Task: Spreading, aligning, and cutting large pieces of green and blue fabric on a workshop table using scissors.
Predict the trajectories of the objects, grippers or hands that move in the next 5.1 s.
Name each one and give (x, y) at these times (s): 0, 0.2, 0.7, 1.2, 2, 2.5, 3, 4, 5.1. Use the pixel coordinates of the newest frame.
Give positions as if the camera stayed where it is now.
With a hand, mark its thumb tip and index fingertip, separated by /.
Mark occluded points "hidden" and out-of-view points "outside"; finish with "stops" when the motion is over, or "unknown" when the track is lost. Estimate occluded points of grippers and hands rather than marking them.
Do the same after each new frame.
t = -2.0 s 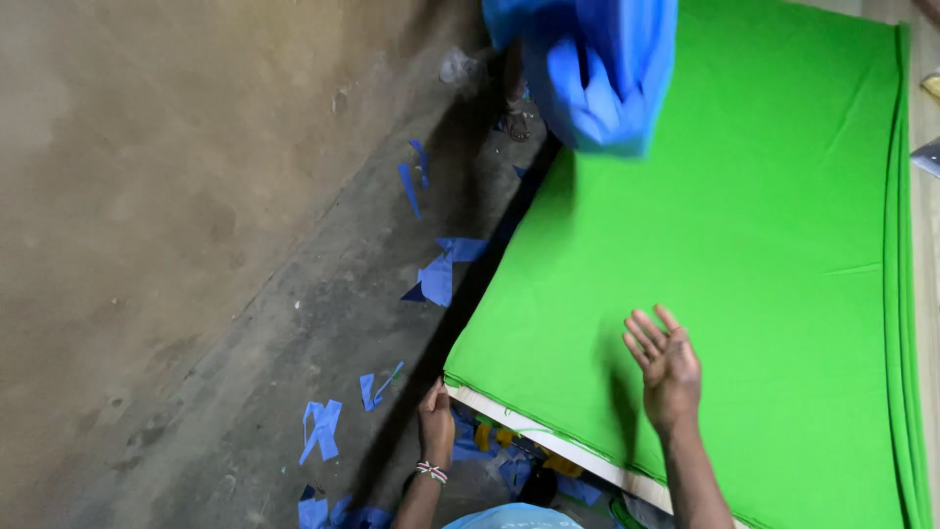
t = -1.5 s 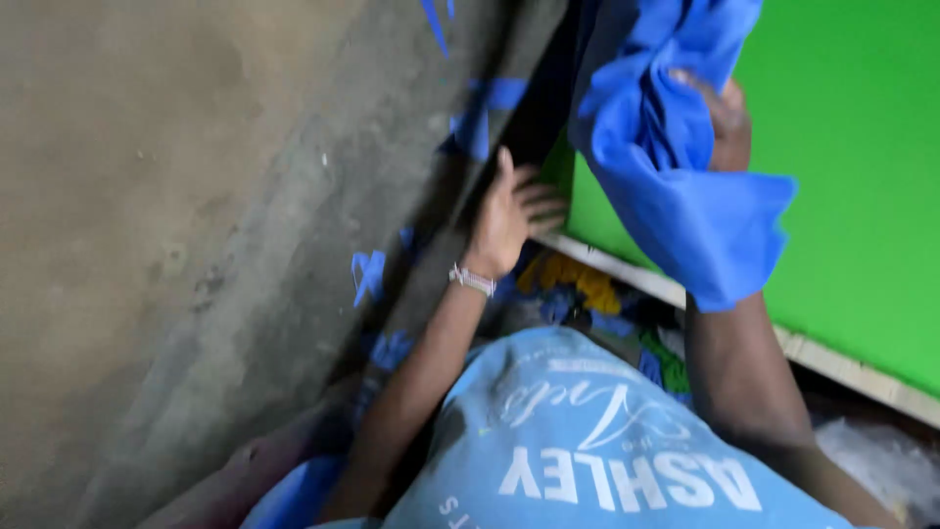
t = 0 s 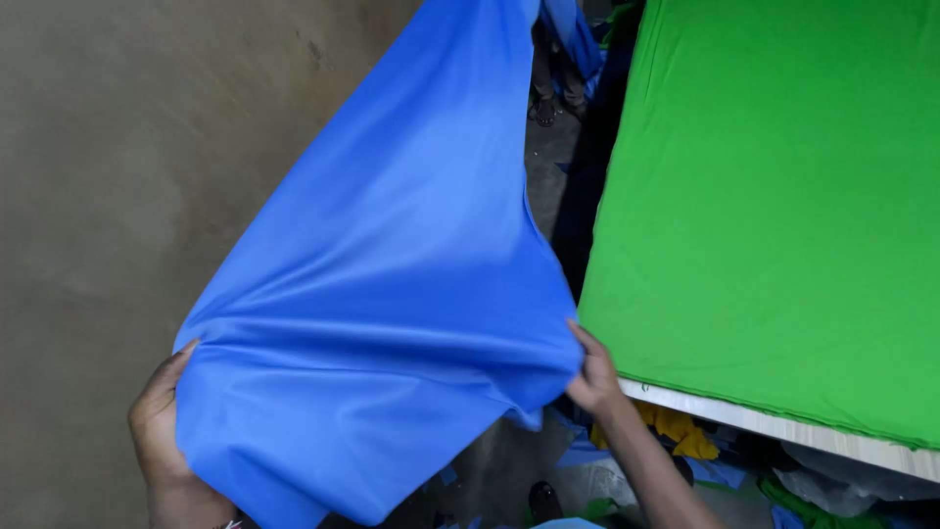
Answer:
blue fabric sheet: (404, 272) (445, 271) (548, 272) (555, 229) (568, 246) (570, 235) (563, 199) (547, 247) hidden
left hand: (193, 346)/(197, 337) (251, 342)/(269, 330) (520, 348)/(511, 343) (494, 321)/(497, 314) (544, 345)/(548, 325) (536, 329)/(541, 326) (575, 351)/(574, 355) (561, 348)/(566, 346) unknown
right hand: (565, 325)/(549, 320) (624, 361)/(620, 359) (546, 388)/(544, 379) (622, 326)/(626, 325) (629, 355)/(622, 356) (612, 348)/(608, 347) (579, 362)/(579, 359) (561, 365)/(558, 358) (498, 354)/(485, 371)

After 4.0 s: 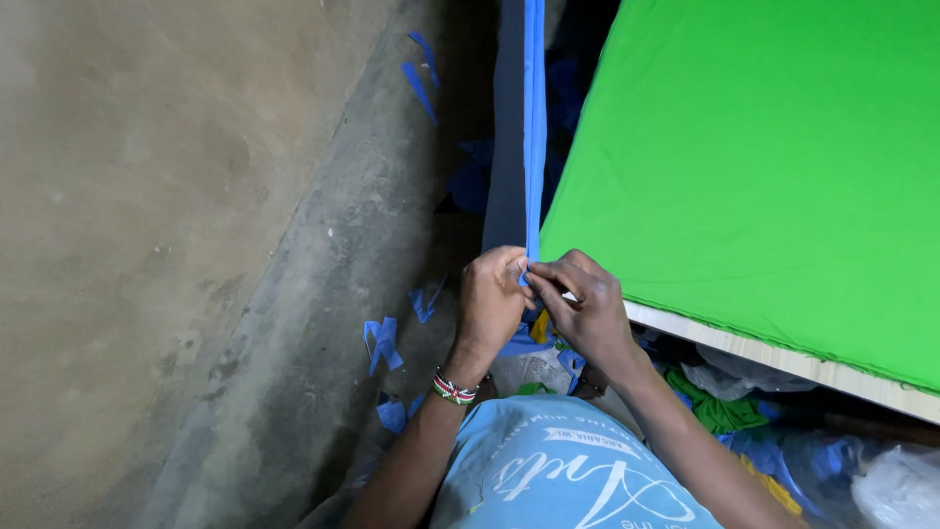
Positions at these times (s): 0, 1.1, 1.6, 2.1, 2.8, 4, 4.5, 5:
blue fabric sheet: (524, 140) hidden (148, 0) outside (720, 71) (834, 133) (806, 165) (781, 200)
right hand: (529, 277)/(527, 269) (452, 255)/(437, 271) (364, 285)/(351, 283) (519, 277)/(518, 276) outside outside outside outside

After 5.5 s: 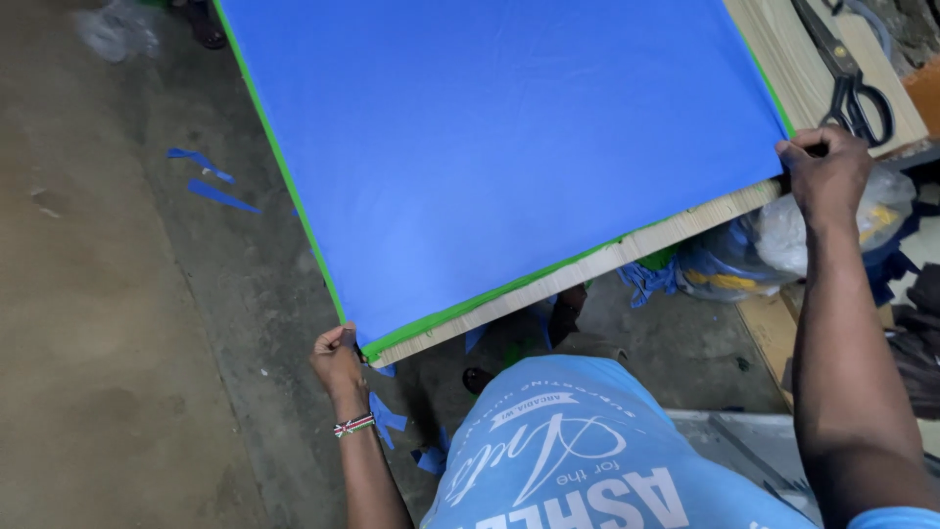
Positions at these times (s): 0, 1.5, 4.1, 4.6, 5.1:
blue fabric sheet: (492, 129) (476, 41) outside (456, 2) (459, 50)
left hand: (349, 326)/(346, 328) (378, 258)/(333, 266) (372, 263)/(333, 270) (376, 249)/(334, 255) (358, 273)/(323, 276)
right hand: (781, 142)/(790, 143) (682, 30)/(710, 2) (761, 100)/(776, 43) (649, 86)/(664, 33) (740, 94)/(756, 62)

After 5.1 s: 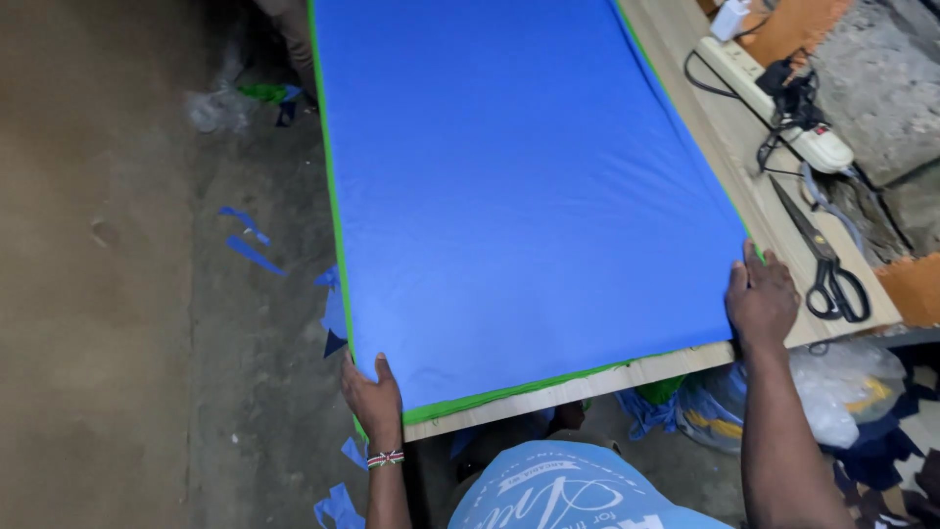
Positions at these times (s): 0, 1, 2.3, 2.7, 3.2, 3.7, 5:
left hand: (379, 357)/(346, 354) (367, 408)/(360, 395) (360, 411)/(353, 401) stops

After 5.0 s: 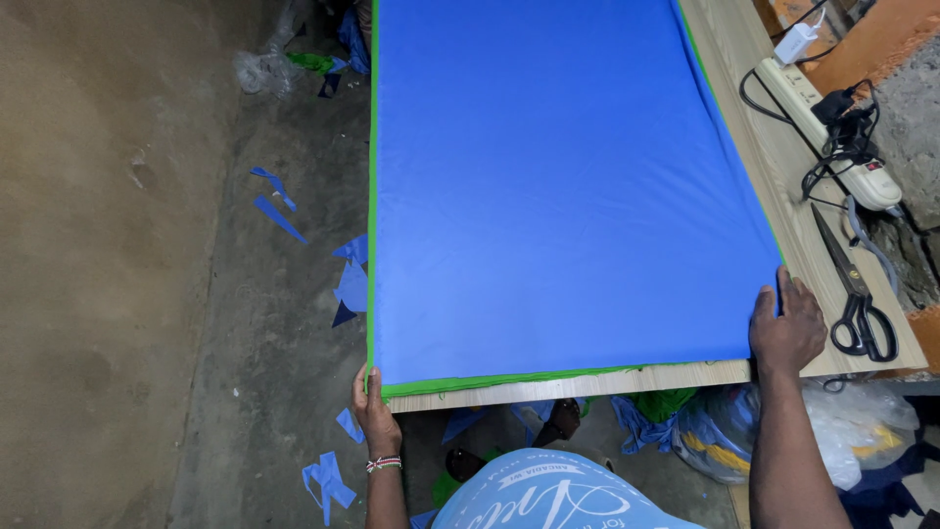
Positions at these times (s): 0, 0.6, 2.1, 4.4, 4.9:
right hand: (769, 288)/(786, 267) (770, 287)/(786, 269) (796, 315)/(834, 303) unknown

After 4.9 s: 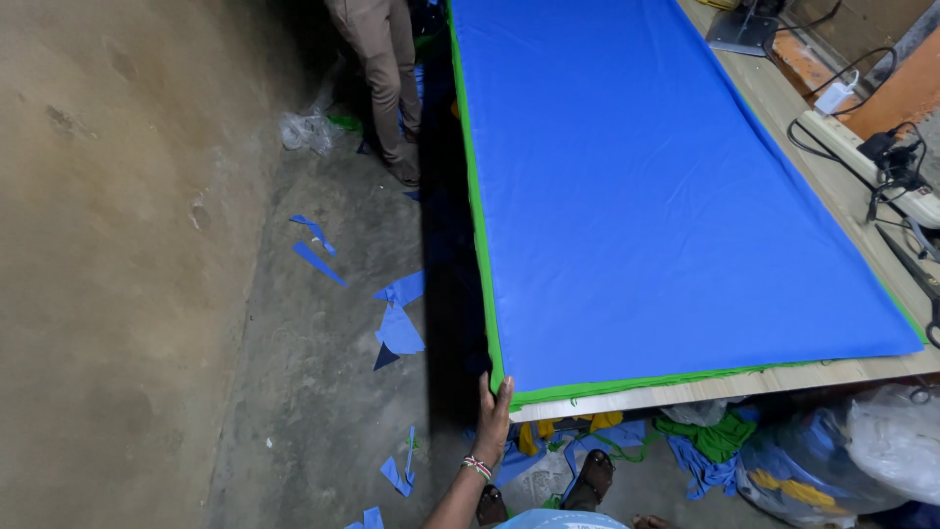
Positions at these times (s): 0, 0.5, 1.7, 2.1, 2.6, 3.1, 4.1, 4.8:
blue fabric sheet: hidden (365, 43) (404, 316) (437, 343) (428, 321) (445, 364) (460, 329) (456, 306)
left hand: (505, 385)/(487, 371) (508, 386)/(488, 371) (315, 320)/(316, 295) (385, 442)/(372, 428) (438, 466)/(439, 477) (450, 469)/(443, 446) (280, 493)/(278, 477) (311, 424)/(326, 427)

